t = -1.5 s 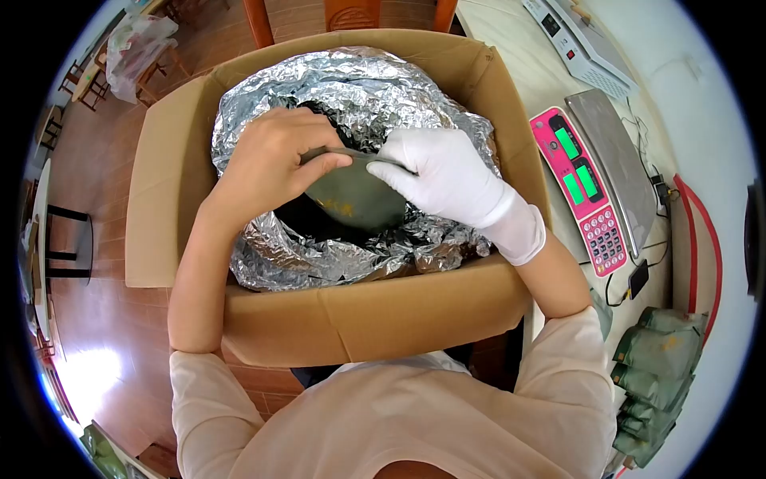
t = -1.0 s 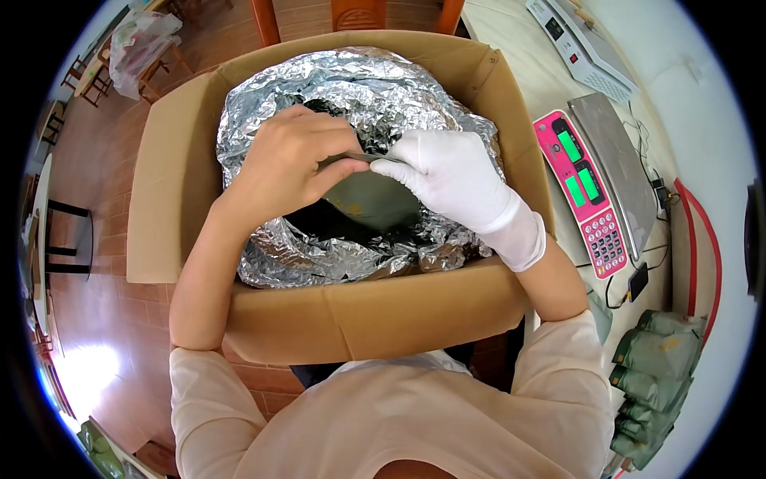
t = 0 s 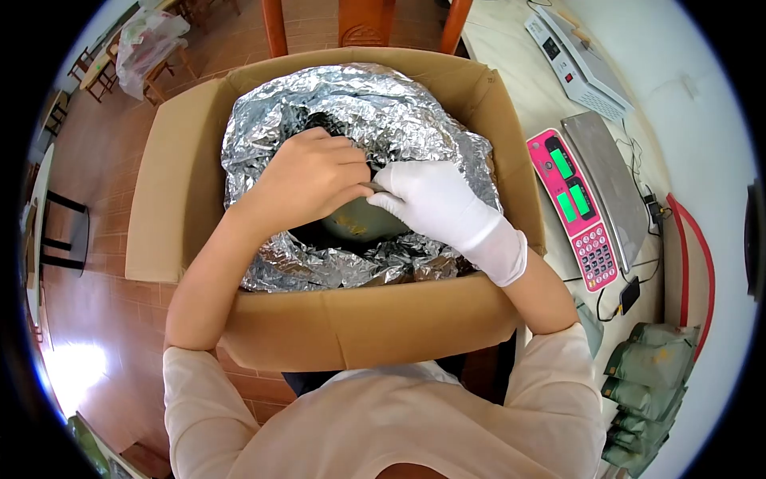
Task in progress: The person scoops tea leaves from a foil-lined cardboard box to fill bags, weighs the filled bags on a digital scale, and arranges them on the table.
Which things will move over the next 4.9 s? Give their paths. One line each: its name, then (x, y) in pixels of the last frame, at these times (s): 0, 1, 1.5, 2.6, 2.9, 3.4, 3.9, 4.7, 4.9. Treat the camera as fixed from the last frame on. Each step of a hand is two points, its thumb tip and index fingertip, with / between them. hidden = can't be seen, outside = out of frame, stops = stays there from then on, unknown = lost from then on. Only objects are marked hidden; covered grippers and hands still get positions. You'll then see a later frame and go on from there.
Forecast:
green foil tea pouch: (361, 217) (366, 177) (365, 203) (364, 204) (367, 215) (370, 193) (377, 206) (474, 120) (701, 265)
left hand: (365, 192)/(356, 184) (342, 148)/(339, 139) (359, 166)/(360, 159) (352, 174)/(344, 172) (358, 190)/(351, 186) (343, 160)/(346, 158) (359, 167)/(361, 166) (296, 96)/(303, 100) (354, 150)/(360, 154)
right hand: (375, 197)/(395, 195) (410, 163)/(423, 159) (386, 181)/(400, 177) (387, 187)/(408, 187) (387, 197)/(400, 197) (409, 175)/(423, 172) (387, 181)/(402, 175) (587, 127)/(576, 114) (723, 255)/(713, 221)

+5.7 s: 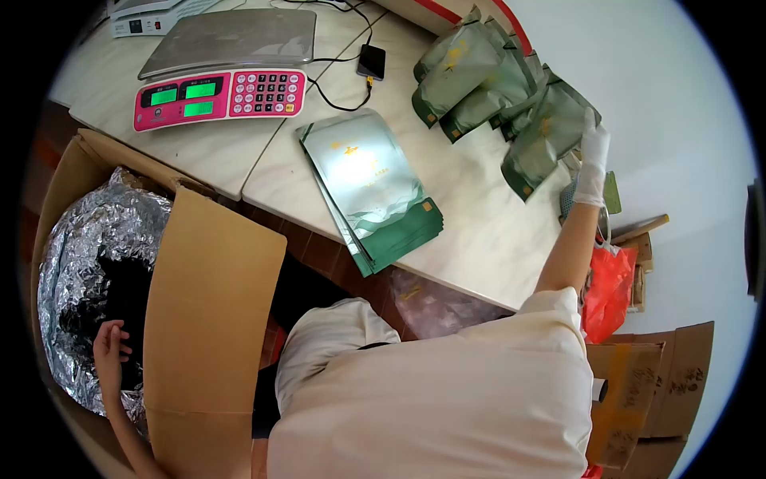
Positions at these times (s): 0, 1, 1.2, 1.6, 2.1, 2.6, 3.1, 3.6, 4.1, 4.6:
green foil tea pouch: (548, 134) (531, 164) stops
green foil tea pouch: (373, 182) (370, 159) (380, 165) (139, 88) (47, 273) (66, 265) (70, 260) stops
left hand: (113, 325)/(120, 325) (104, 328)/(107, 319) (107, 327)/(110, 318) (69, 342)/(39, 311) unknown
right hand: (588, 106)/(585, 115) (315, 192)/(325, 167) (371, 129)/(376, 131) (79, 124)/(65, 117) unknown

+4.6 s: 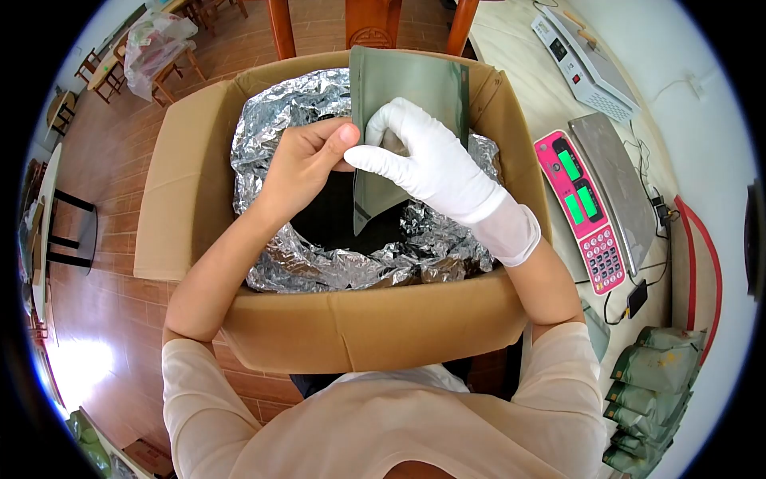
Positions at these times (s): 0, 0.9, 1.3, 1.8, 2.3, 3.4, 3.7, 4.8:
green foil tea pouch: (405, 126) (374, 76) (358, 99) (336, 77) (344, 79) (446, 84) (482, 91) (468, 117)
left hand: (351, 127)/(368, 140) (348, 145)/(354, 170) (342, 133)/(361, 143) (307, 94)/(319, 96) (288, 87)/(293, 60) (500, 186)/(545, 148) (393, 46)/outside (379, 46)/(366, 20)
right hand: (353, 158)/(383, 148) (366, 148)/(372, 97) (358, 155)/(364, 124) (361, 143)/(363, 110) (406, 114)/(416, 58) unknown

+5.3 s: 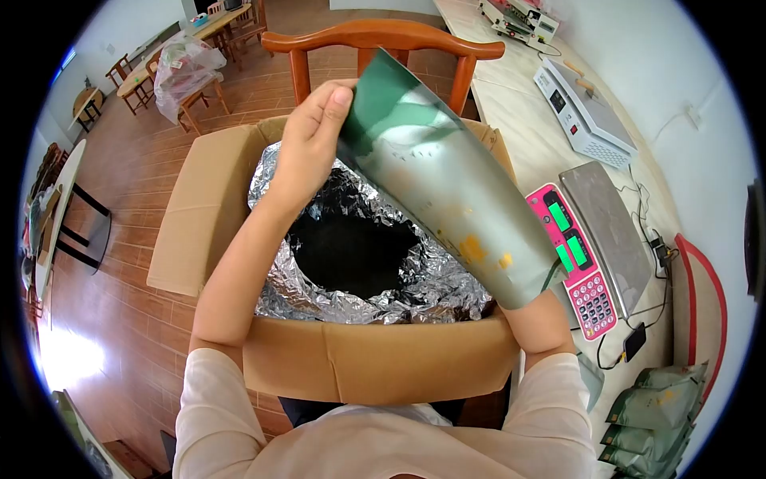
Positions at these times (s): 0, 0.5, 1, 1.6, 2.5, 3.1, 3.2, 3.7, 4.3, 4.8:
green foil tea pouch: (445, 177) (511, 169) (564, 165) (503, 150) (314, 231) (304, 223) (297, 221) (301, 216) (313, 222) (321, 242)
handful of dark tea leaves: hidden hidden hidden hidden hidden hidden hidden hidden (343, 245) (330, 213)
left hand: (347, 89)/(368, 91) (470, 246)/(447, 157) (485, 263)/(482, 250) (457, 244)/(487, 201) (290, 194)/(292, 204) (281, 204)/(290, 208) (280, 204)/(290, 207) (278, 200)/(286, 201) (294, 211)/(295, 217) (306, 227)/(314, 229)

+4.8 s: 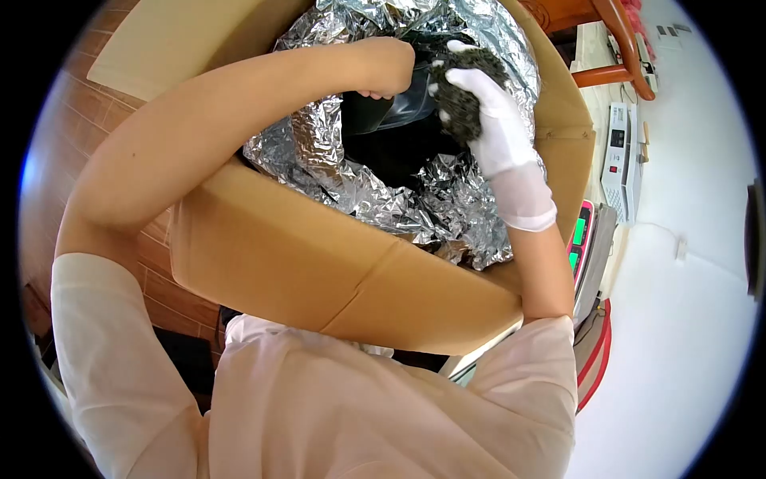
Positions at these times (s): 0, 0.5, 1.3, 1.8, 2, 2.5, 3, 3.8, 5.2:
green foil tea pouch: (389, 102) (381, 100) (396, 90) (396, 86) (390, 85) (396, 93) (383, 101) (393, 94) (389, 80)
handful of dark tea leaves: hidden hidden hidden hidden (362, 151) (464, 127) (426, 90) hidden hidden
left hand: (384, 73)/(386, 80) (408, 56)/(379, 77) (392, 65)/(383, 68) (392, 49)/(385, 51) (389, 51)/(381, 54) (392, 71)/(387, 93) (386, 73)/(379, 86) (399, 52)/(389, 54) (391, 50)/(382, 52)
right hand: (452, 76)/(446, 64) (442, 79)/(419, 76) (362, 175)/(339, 154) (361, 175)/(353, 147) (358, 165)/(353, 151) (459, 124)/(444, 97) (441, 63)/(436, 59) (405, 128)/(426, 113) (365, 167)/(356, 152)

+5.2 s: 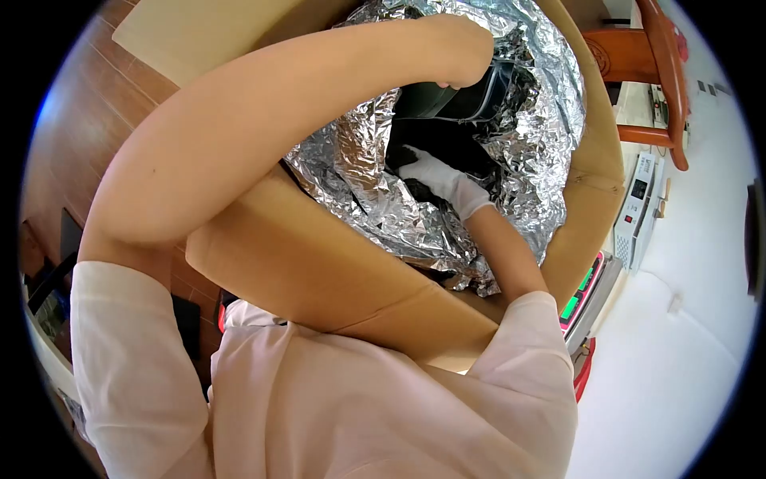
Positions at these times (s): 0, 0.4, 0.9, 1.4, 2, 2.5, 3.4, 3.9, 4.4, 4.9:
green foil tea pouch: (445, 98) (448, 109) (434, 129) (455, 106) (450, 112) (448, 109) (431, 127) (454, 119) (455, 112) (455, 108)
handful of dark tea leaves: (405, 160) (505, 175) (503, 120) hidden hidden hidden hidden hidden hidden hidden
handful of dark tea leaves: hidden hidden hidden hidden hidden (400, 152) (493, 134) hidden hidden hidden
left hand: (455, 67)/(445, 66) (448, 78)/(440, 88) (456, 90)/(447, 102) (457, 90)/(445, 93) (462, 72)/(452, 71) (463, 65)/(456, 65) (453, 88)/(446, 91) (455, 81)/(441, 96) (469, 67)/(460, 62) (470, 66)/(456, 64)
right hand: (395, 175)/(388, 156) (507, 172)/(498, 138) (511, 101)/(518, 92) (469, 154)/(468, 147) (387, 149)/(387, 124) (396, 170)/(396, 147) (520, 125)/(512, 98) (459, 158)/(458, 149) (405, 175)/(405, 129) (389, 177)/(398, 140)

